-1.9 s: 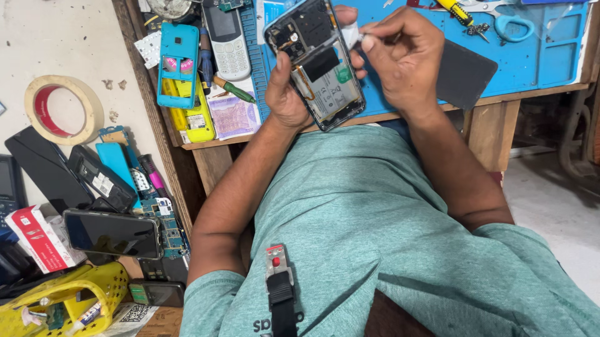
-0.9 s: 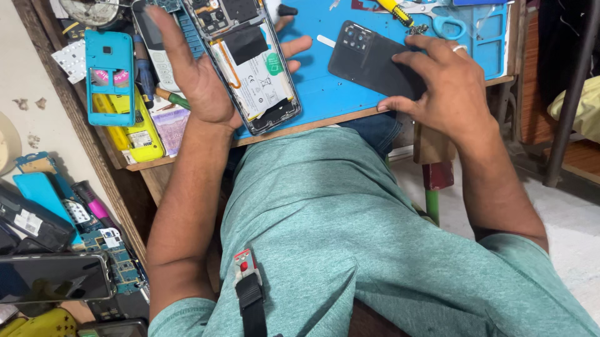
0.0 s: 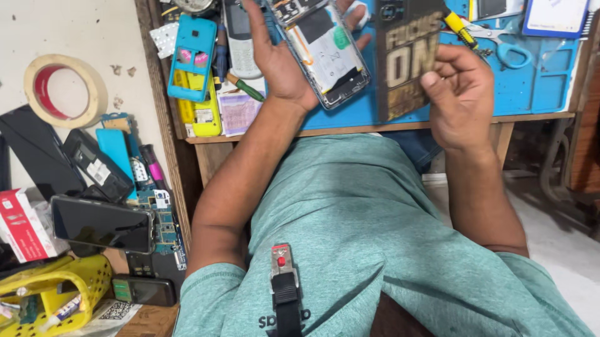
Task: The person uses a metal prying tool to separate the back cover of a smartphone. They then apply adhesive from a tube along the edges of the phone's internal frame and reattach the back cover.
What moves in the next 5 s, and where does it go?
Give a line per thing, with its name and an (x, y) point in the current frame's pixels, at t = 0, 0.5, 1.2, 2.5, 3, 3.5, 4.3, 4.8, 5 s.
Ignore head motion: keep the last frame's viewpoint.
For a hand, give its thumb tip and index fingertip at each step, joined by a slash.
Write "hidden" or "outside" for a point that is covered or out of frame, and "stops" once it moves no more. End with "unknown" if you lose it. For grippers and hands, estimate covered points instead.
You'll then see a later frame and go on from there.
blue-framed smartphone: (319, 39) (334, 45) (336, 47) (338, 46) (351, 62) (361, 78) (367, 83) (372, 86) (373, 87)
black phone back cover with gold lettering: (410, 51) (342, 45) (340, 47) (337, 46) (353, 62) (363, 78) (368, 83) (376, 85) (377, 86)
left hand: (244, 9)/outside (272, 13)/(354, 16) (278, 19)/(358, 17) (326, 38)/(360, 3) (346, 48)/(374, 43) (359, 66)/(375, 60) (361, 71)/(389, 61) (366, 79)/(393, 70) (368, 80)/(393, 75)
right hand: (430, 74)/(434, 51) (368, 69)/(371, 47) (364, 68)/(368, 48) (353, 81)/(371, 42) (369, 51)/(370, 18) (357, 55)/(352, 22) (394, 36)/(405, 2) (409, 40)/(404, 28) (411, 41)/(407, 31)

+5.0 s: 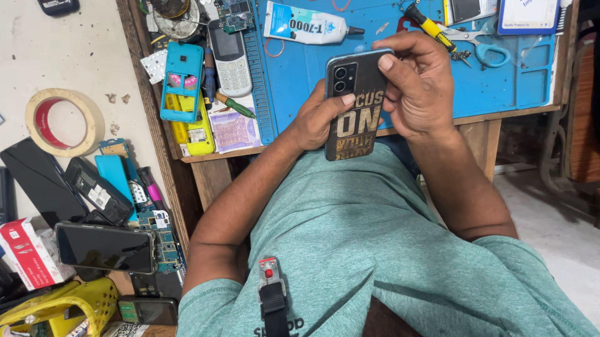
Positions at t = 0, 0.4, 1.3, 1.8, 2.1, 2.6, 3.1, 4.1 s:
blue-framed smartphone: (356, 104) (357, 99) (367, 94) (373, 107) (372, 108) (373, 110) (372, 109) (359, 79)
black phone back cover with gold lettering: (358, 104) (358, 99) (369, 94) (373, 107) (373, 108) (373, 110) (373, 109) (361, 79)
left hand: (350, 97)/(376, 91) (346, 86)/(362, 70) (357, 84)/(367, 67) (368, 96)/(374, 82) (371, 97)/(376, 82) (372, 97)/(373, 86) (367, 93)/(370, 88) (351, 78)/(346, 58)
right hand: (387, 59)/(382, 50) (380, 59)/(384, 43) (391, 60)/(394, 52) (378, 68)/(388, 51) (375, 69)/(385, 60) (374, 68)/(381, 61) (371, 65)/(375, 55) (360, 103)/(358, 77)

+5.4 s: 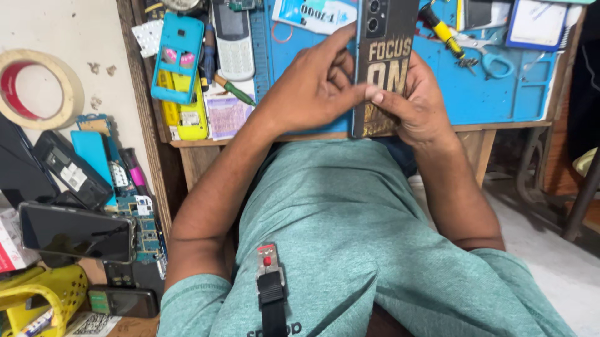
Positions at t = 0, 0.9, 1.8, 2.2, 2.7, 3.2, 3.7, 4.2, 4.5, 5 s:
blue-framed smartphone: (384, 61) (407, 53) (433, 44) (439, 40) (435, 39) (438, 43) (429, 35) (396, 87) (420, 67) (424, 108)
black phone back cover with gold lettering: (387, 61) (410, 53) (435, 44) (442, 40) (438, 42) (440, 45) (430, 36) (396, 91) (420, 72) (428, 110)
left hand: (370, 91)/(364, 19) (347, 89)/(377, 39) (390, 115)/(390, 77) (391, 108)/(385, 84) (387, 91)/(371, 51) (375, 79)/(366, 43) (362, 73)/(334, 28) (380, 96)/outside (395, 89)/(400, 46) (417, 109)/(428, 32)
right hand: (374, 92)/(379, 51) (388, 83)/(407, 36) (414, 60)/(432, 27) (426, 55)/(433, 22) (422, 49)/(427, 24) (420, 51)/(433, 25) (388, 72)/(435, 19) (417, 94)/(425, 74) (460, 56)/(464, 40) (446, 67)/(458, 36)

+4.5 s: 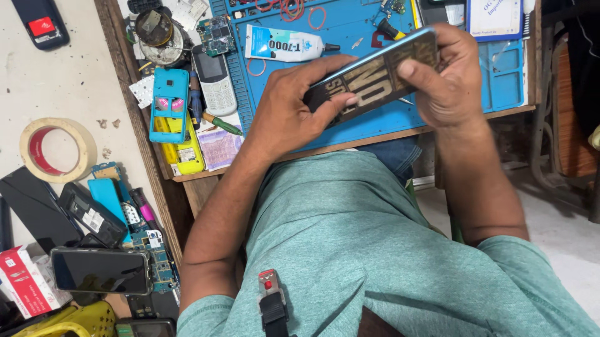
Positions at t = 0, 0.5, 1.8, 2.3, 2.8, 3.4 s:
blue-framed smartphone: (371, 79) (381, 114) (411, 88) (401, 94) (394, 101) (337, 82)
black phone back cover with gold lettering: (372, 82) (385, 115) (414, 90) (408, 97) hidden hidden
left hand: (351, 101)/(347, 64) (371, 116)/(361, 50) (365, 147)/(375, 123) (386, 126)/(377, 100) (350, 116)/(364, 97) (338, 93)/(327, 61)
right hand: (406, 63)/(407, 49) (396, 74)/(404, 46) (434, 50)/(441, 31) (440, 71)/(451, 40) (403, 106)/(422, 94) (344, 139)/(348, 132)

